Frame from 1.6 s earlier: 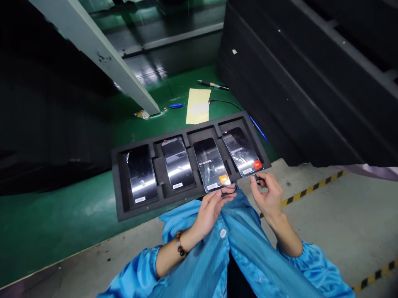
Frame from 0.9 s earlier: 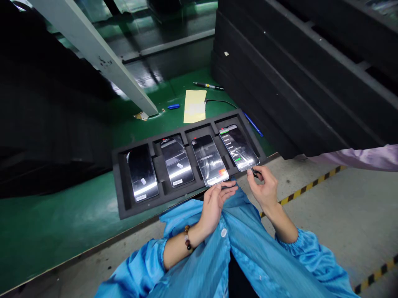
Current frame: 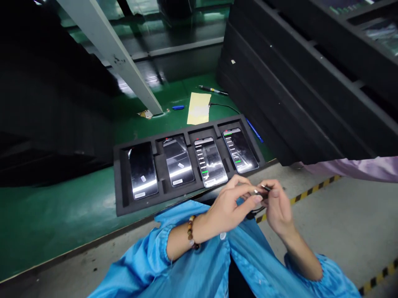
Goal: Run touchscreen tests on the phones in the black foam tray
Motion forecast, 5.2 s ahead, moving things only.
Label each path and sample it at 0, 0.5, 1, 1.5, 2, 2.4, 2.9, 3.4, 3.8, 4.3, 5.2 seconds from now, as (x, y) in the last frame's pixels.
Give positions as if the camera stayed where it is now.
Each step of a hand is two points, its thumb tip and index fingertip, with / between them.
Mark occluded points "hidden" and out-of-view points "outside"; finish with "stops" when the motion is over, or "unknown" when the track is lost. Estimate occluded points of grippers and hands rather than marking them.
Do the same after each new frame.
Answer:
black test cables: (261, 194) (218, 98) (229, 105) stops
left hand: (258, 198)/(263, 198) (195, 192)/(210, 182) (189, 173)/(191, 163) (116, 176)/(117, 169) (158, 179)/(162, 171) (199, 193)/(211, 183) (195, 166)/(199, 149) (196, 159)/(198, 144) (196, 179)/(204, 161) (197, 195)/(209, 180) (217, 192)/(229, 185)
right hand: (271, 190)/(260, 189) (215, 99)/(225, 87) (217, 163)/(211, 149) (238, 177)/(236, 160) (261, 173)/(250, 165) (264, 170)/(253, 161) (239, 141)/(229, 134) (234, 139)/(223, 134) (242, 156)/(230, 148) (253, 174)/(239, 167) (270, 175)/(260, 165)

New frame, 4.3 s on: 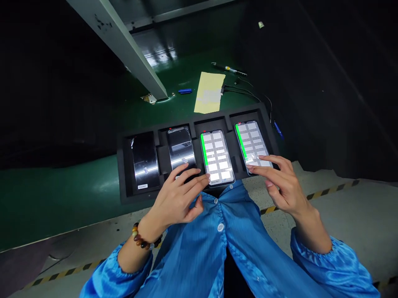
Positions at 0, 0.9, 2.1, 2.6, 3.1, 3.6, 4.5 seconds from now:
left hand: (199, 196)/(214, 182) (221, 197)/(236, 190) (213, 155)/(227, 138) (207, 147)/(219, 131) (199, 148)/(208, 134) (208, 146)/(216, 132) (206, 151)/(218, 138)
right hand: (267, 181)/(250, 171) (288, 184)/(277, 171) (270, 139)/(257, 128) (257, 132)/(244, 122) (265, 129)/(250, 121) (276, 150)/(262, 139) (260, 139)/(245, 130)

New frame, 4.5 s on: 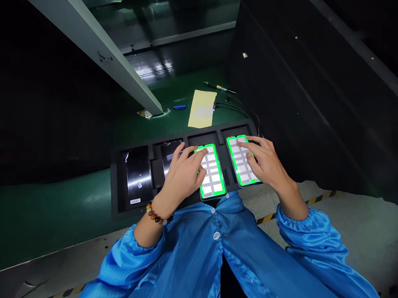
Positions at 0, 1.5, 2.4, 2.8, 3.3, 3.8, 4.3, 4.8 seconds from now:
left hand: (198, 165)/(210, 153) (203, 203)/(216, 193) (193, 200)/(206, 189) (201, 201)/(216, 190) (195, 200)/(209, 188) (212, 201)/(226, 189) (193, 191)/(203, 179) (200, 187)/(210, 175)
right hand: (248, 154)/(235, 145) (257, 178)/(246, 166) (257, 196)/(243, 184) (265, 188)/(253, 174) (254, 190)/(240, 177) (268, 184)/(256, 172) (254, 177)/(243, 165) (265, 173)/(254, 163)

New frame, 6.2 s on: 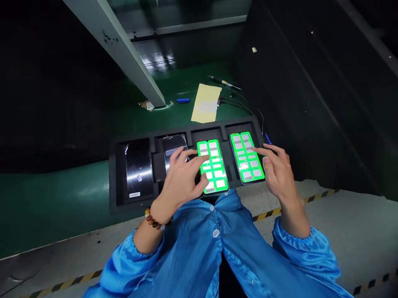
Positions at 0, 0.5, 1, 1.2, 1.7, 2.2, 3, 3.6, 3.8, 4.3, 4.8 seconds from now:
left hand: (203, 173)/(210, 159) (205, 176)/(212, 163) (197, 162)/(205, 152) (209, 163)/(216, 153) (214, 171)/(223, 164) (136, 160)/(136, 147) (121, 169)/(115, 156) (194, 178)/(203, 171) (194, 170)/(204, 159) (194, 165)/(204, 156) (194, 165)/(205, 157)
right hand: (264, 158)/(251, 150) (249, 165)/(237, 156) (243, 153)/(233, 143) (251, 151)/(239, 141) (261, 155)/(249, 146) (266, 157)/(260, 144) (267, 156)/(262, 142) (265, 166)/(254, 154) (262, 160)/(253, 147) (260, 157)/(249, 145) (258, 156)/(246, 146)

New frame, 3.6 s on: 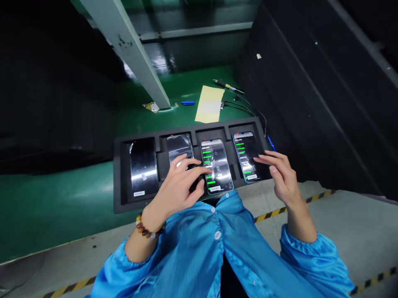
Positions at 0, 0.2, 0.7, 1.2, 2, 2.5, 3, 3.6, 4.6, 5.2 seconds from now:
left hand: (200, 180)/(209, 172) (201, 171)/(210, 161) (201, 167)/(210, 157) (200, 166)/(211, 158) (199, 175)/(213, 166) (197, 170)/(209, 161) (203, 171)/(214, 161) (213, 189)/(228, 178) (215, 181)/(223, 170) (215, 187)/(224, 177)
right hand: (270, 167)/(260, 156) (267, 161)/(257, 149) (265, 159)/(254, 147) (263, 157)/(251, 148) (267, 164)/(254, 155) (273, 162)/(261, 150) (269, 162)/(261, 150) (258, 181)/(263, 160) (242, 155)/(251, 137) (243, 164)/(252, 148)

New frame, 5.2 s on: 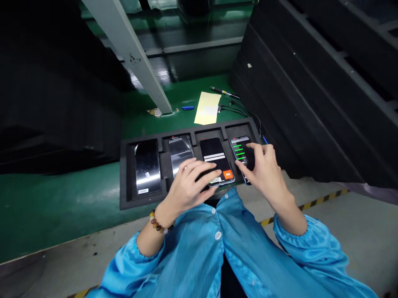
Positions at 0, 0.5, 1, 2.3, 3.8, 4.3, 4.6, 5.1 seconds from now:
smartphone with lit test screen: (216, 161) (221, 153) (217, 162) (209, 166) stops
black foam tray: (197, 162) (197, 162) (197, 162) (197, 162) (195, 161) (191, 171) stops
left hand: (212, 182)/(220, 171) (215, 163)/(217, 145) (214, 187)/(215, 170) (207, 180)/(211, 169) (211, 177)/(203, 154) (220, 159)/(221, 136) (215, 152)/(212, 132) (212, 148)/(210, 132)
right hand: (239, 161)/(247, 146) (267, 166)/(264, 155) (264, 169)/(255, 160) (268, 168)/(258, 159) (240, 163)/(255, 142) (233, 170)/(246, 152) (237, 156)/(243, 143) (243, 155)/(244, 147)

